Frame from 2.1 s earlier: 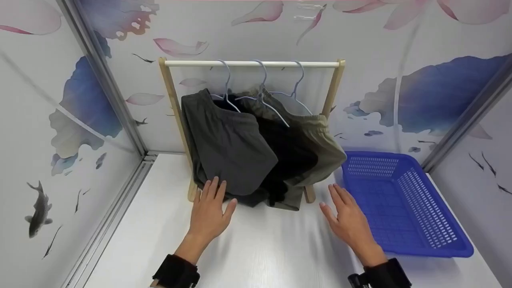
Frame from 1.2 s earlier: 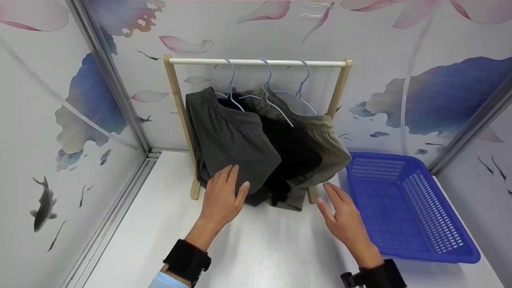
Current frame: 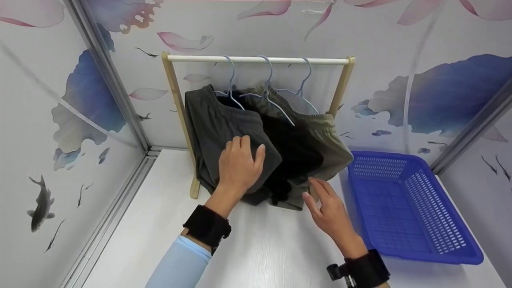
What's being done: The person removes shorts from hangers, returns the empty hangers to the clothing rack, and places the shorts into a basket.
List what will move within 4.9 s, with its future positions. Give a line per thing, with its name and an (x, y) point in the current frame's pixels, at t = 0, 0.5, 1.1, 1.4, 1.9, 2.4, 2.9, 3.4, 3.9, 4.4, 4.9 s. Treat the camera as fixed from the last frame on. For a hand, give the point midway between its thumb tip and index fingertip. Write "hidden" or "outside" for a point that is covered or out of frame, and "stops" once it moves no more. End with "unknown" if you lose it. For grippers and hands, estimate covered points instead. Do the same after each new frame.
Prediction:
dark gray shorts: (230, 144) (230, 144) (230, 144) (228, 143) (226, 143) (226, 146) (226, 141) (229, 138) (231, 146) (234, 159) (236, 167)
light blue wire hanger: (231, 102) (231, 102) (231, 102) (232, 102) (230, 100) (228, 100) (231, 96) (232, 93) (236, 109) (237, 126) (243, 142)
left hand: (260, 144) (262, 135) (262, 134) (260, 135) (257, 135) (261, 137) (265, 134) (271, 135) (276, 155) (279, 172) (285, 187)
right hand: (310, 187) (304, 187) (301, 189) (300, 189) (300, 190) (300, 188) (305, 185) (309, 184) (310, 195) (309, 196) (300, 201)

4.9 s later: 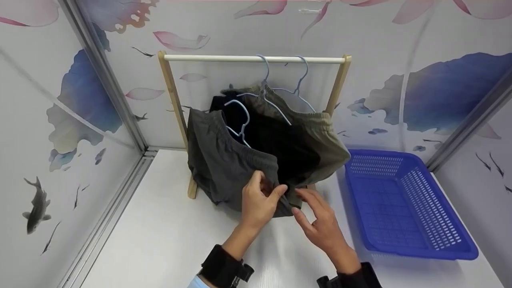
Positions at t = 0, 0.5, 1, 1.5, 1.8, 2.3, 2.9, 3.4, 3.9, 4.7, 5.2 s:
dark gray shorts: (234, 166) (238, 175) (242, 189) (249, 197) (258, 201) (268, 202) (271, 205) (270, 212) (268, 217) (263, 224) (266, 224)
light blue wire hanger: (241, 141) (249, 155) (248, 167) (258, 174) (263, 176) (273, 173) (277, 178) (278, 185) (288, 200) (288, 211) (289, 202)
left hand: (283, 186) (291, 198) (296, 202) (285, 206) (265, 197) (238, 172) (239, 178) (241, 179) (250, 186) (253, 194) (248, 190)
right hand: (297, 199) (291, 208) (298, 209) (314, 208) (324, 206) (335, 201) (336, 205) (333, 213) (320, 208) (308, 221) (310, 210)

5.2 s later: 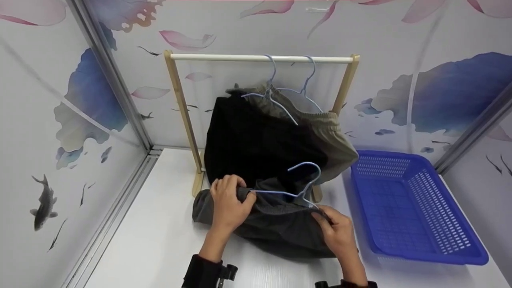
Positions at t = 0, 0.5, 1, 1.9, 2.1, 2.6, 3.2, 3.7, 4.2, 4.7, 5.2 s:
left hand: (253, 190) (249, 178) (247, 178) (238, 182) (238, 183) (233, 184) (231, 184) (232, 183) (231, 184) (232, 187) (237, 191)
right hand: (315, 212) (319, 203) (319, 211) (316, 216) (317, 219) (315, 222) (316, 224) (318, 223) (316, 220) (314, 221) (311, 220)

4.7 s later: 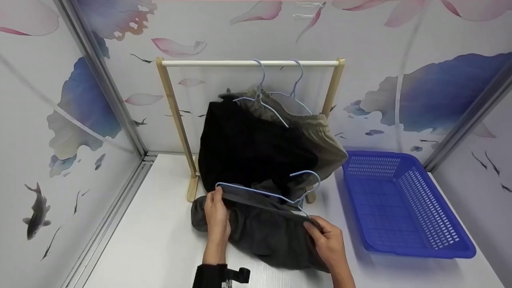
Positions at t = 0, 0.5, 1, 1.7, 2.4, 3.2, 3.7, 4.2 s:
light blue wire hanger: (285, 209) (283, 208) (282, 208) (282, 206) (283, 196) (282, 198) (280, 201) (274, 199)
left hand: (226, 190) (230, 193) (228, 193) (250, 185) (268, 187) (273, 190) (270, 192) (264, 191)
right hand: (307, 221) (304, 220) (303, 221) (304, 218) (304, 201) (304, 194) (315, 199) (318, 200)

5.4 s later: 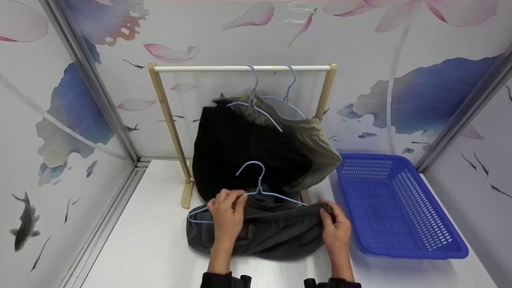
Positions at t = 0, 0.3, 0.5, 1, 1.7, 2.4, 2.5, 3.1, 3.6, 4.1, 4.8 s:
light blue wire hanger: (259, 202) (257, 202) (256, 203) (254, 203) (250, 204) (246, 200) (247, 201) (253, 205) (258, 210) (255, 212) (256, 202)
left hand: (252, 194) (249, 194) (248, 194) (245, 194) (241, 194) (238, 192) (238, 192) (245, 196) (251, 198) (248, 197) (237, 193)
right hand: (324, 204) (328, 204) (327, 203) (331, 205) (337, 209) (333, 210) (331, 211) (325, 208) (312, 216) (310, 222) (313, 219)

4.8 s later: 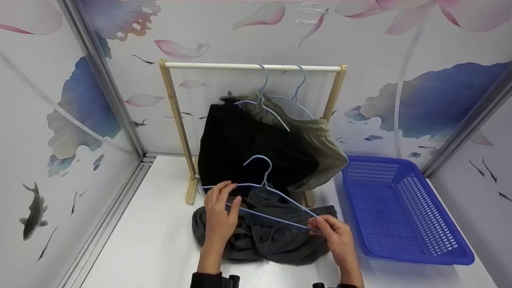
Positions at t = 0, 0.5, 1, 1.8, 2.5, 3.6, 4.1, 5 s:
light blue wire hanger: (261, 201) (264, 183) (273, 159) (264, 146) (254, 128) (245, 115) (242, 120) (238, 121)
left hand: (243, 191) (238, 192) (237, 193) (237, 194) (238, 193) (244, 190) (247, 193) (254, 196)
right hand: (318, 219) (318, 213) (317, 200) (310, 185) (303, 167) (291, 148) (288, 150) (300, 170)

